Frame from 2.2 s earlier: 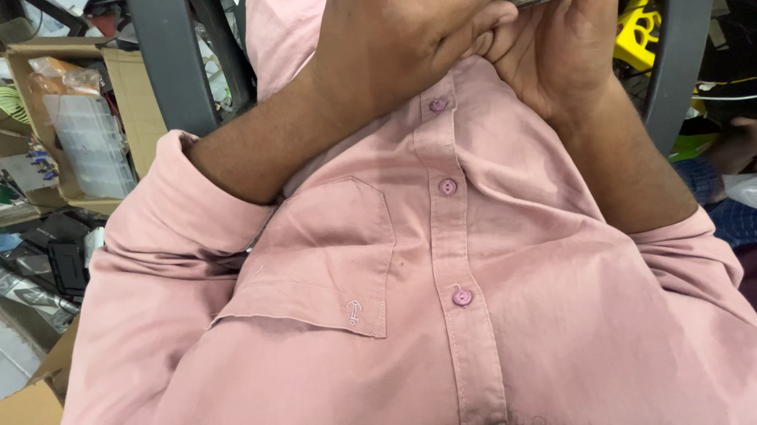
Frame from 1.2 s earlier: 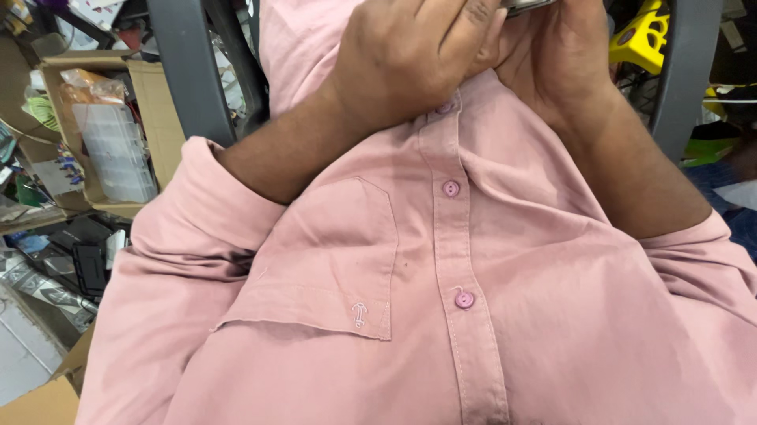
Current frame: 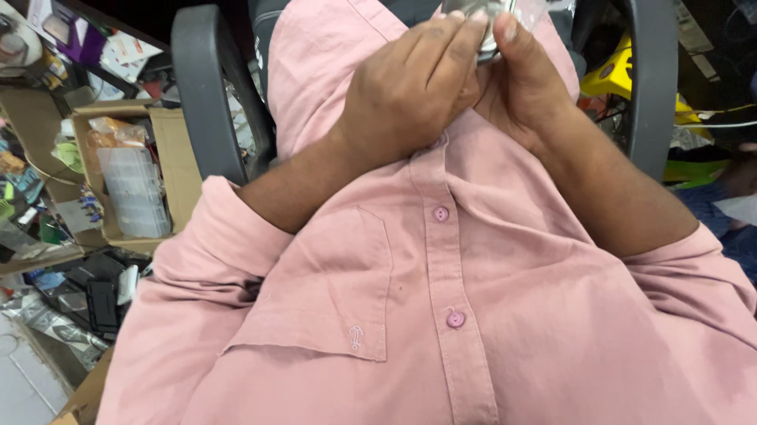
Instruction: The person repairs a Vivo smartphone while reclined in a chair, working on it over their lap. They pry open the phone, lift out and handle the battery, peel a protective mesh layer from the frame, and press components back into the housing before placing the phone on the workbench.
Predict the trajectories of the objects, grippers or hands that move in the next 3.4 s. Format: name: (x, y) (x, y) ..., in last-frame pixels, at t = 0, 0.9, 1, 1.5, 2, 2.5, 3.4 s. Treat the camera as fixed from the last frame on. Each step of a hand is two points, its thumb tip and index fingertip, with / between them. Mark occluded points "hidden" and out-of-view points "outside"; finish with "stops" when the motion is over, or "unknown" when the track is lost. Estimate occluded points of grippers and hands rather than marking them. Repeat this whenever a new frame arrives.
smartphone frame: (487, 40) (491, 45) (498, 47) (498, 33) (492, 46) (480, 45) (520, 52)
thin silvery phone panel: (483, 21) (489, 24) (499, 25) (513, 8) (509, 15) (500, 9) (510, 24)
clear mesh protective film: (530, 14) (543, 35) (554, 34) (562, 17) (564, 26) (557, 18) (580, 24)
left hand: (468, 58)/(477, 12) (464, 44)/(465, 26) (474, 53)/(476, 30) (479, 27)/(487, 7) (438, 31)/(469, 6) (418, 34)/(454, 5) (489, 53)/(497, 4)
right hand: (507, 6)/(459, 29) (488, 52)/(460, 26) (499, 48)/(462, 22) (504, 19)/(475, 7) (501, 47)/(456, 25) (493, 54)/(460, 29) (517, 75)/(477, 19)

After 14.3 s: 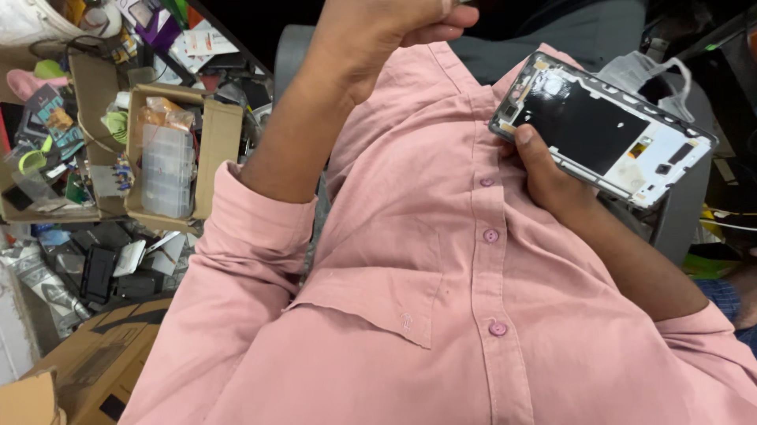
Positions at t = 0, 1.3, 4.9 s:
smartphone frame: (601, 130) (618, 133) (504, 117)
clear mesh protective film: (645, 78) (685, 98) (600, 94)
right hand: (515, 118)/(499, 117) (548, 143)/(510, 128) (483, 132)/(465, 132)

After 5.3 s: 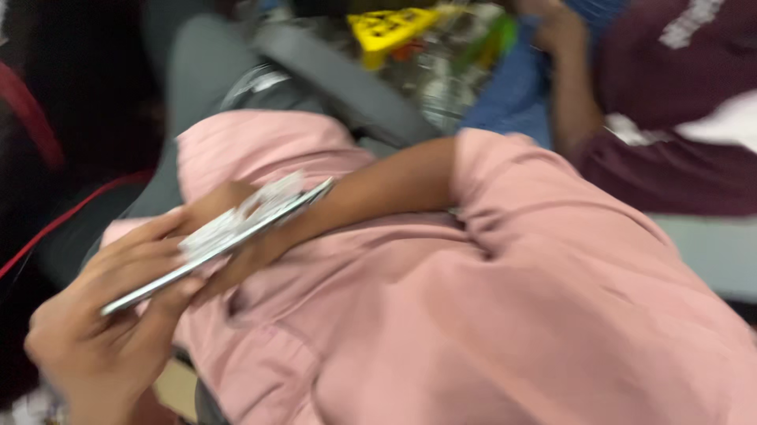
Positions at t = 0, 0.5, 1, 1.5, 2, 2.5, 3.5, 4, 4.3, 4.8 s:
smartphone frame: (219, 246) (142, 196) (224, 163) (163, 185) (158, 200) (182, 195) (176, 186) (184, 189) (193, 188) (204, 172)
clear mesh protective film: (246, 213) (203, 221) (269, 190) (208, 202) (197, 229) (223, 211) (217, 207) (222, 202) (226, 192) (222, 188)
left hand: (208, 265)/(184, 247) (137, 292)/(136, 297) (111, 272)/(104, 277) (120, 226)/(75, 250) (91, 242)/(91, 255) (116, 252)/(121, 259) (121, 241)/(90, 249) (125, 238)/(122, 263) (114, 225)/(139, 260) (182, 237)/(173, 226)
right hand: (198, 214)/(195, 214) (168, 111)/(148, 149) (246, 111)/(244, 121) (253, 94)/(244, 117) (237, 114)/(223, 151) (258, 89)/(245, 118) (246, 99)/(232, 106) (249, 93)/(236, 104) (236, 103)/(229, 121) (226, 112)/(225, 135)

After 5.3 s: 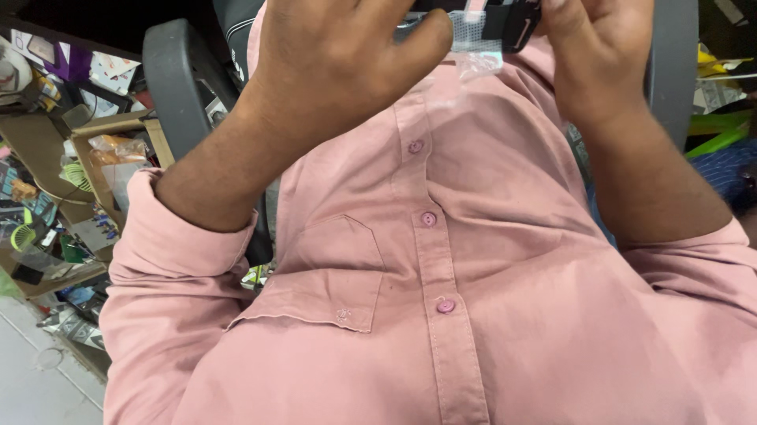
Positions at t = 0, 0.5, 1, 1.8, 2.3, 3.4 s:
smartphone frame: (491, 17) (481, 9) (461, 21) (480, 19) (473, 31) (467, 23)
clear mesh protective film: (475, 42) (462, 25) (455, 38) (460, 33) (456, 31) (453, 20)
left hand: (403, 27)/(415, 21) (386, 23)/(385, 46) (391, 41)/(404, 32) (436, 45)/(415, 27) (433, 34)/(416, 19) outside/(401, 7)
right hand: outside/(539, 6) (511, 37)/(526, 15) (504, 44)/(526, 33) (523, 12)/(525, 20) (524, 10)/(522, 20) (526, 8)/outside

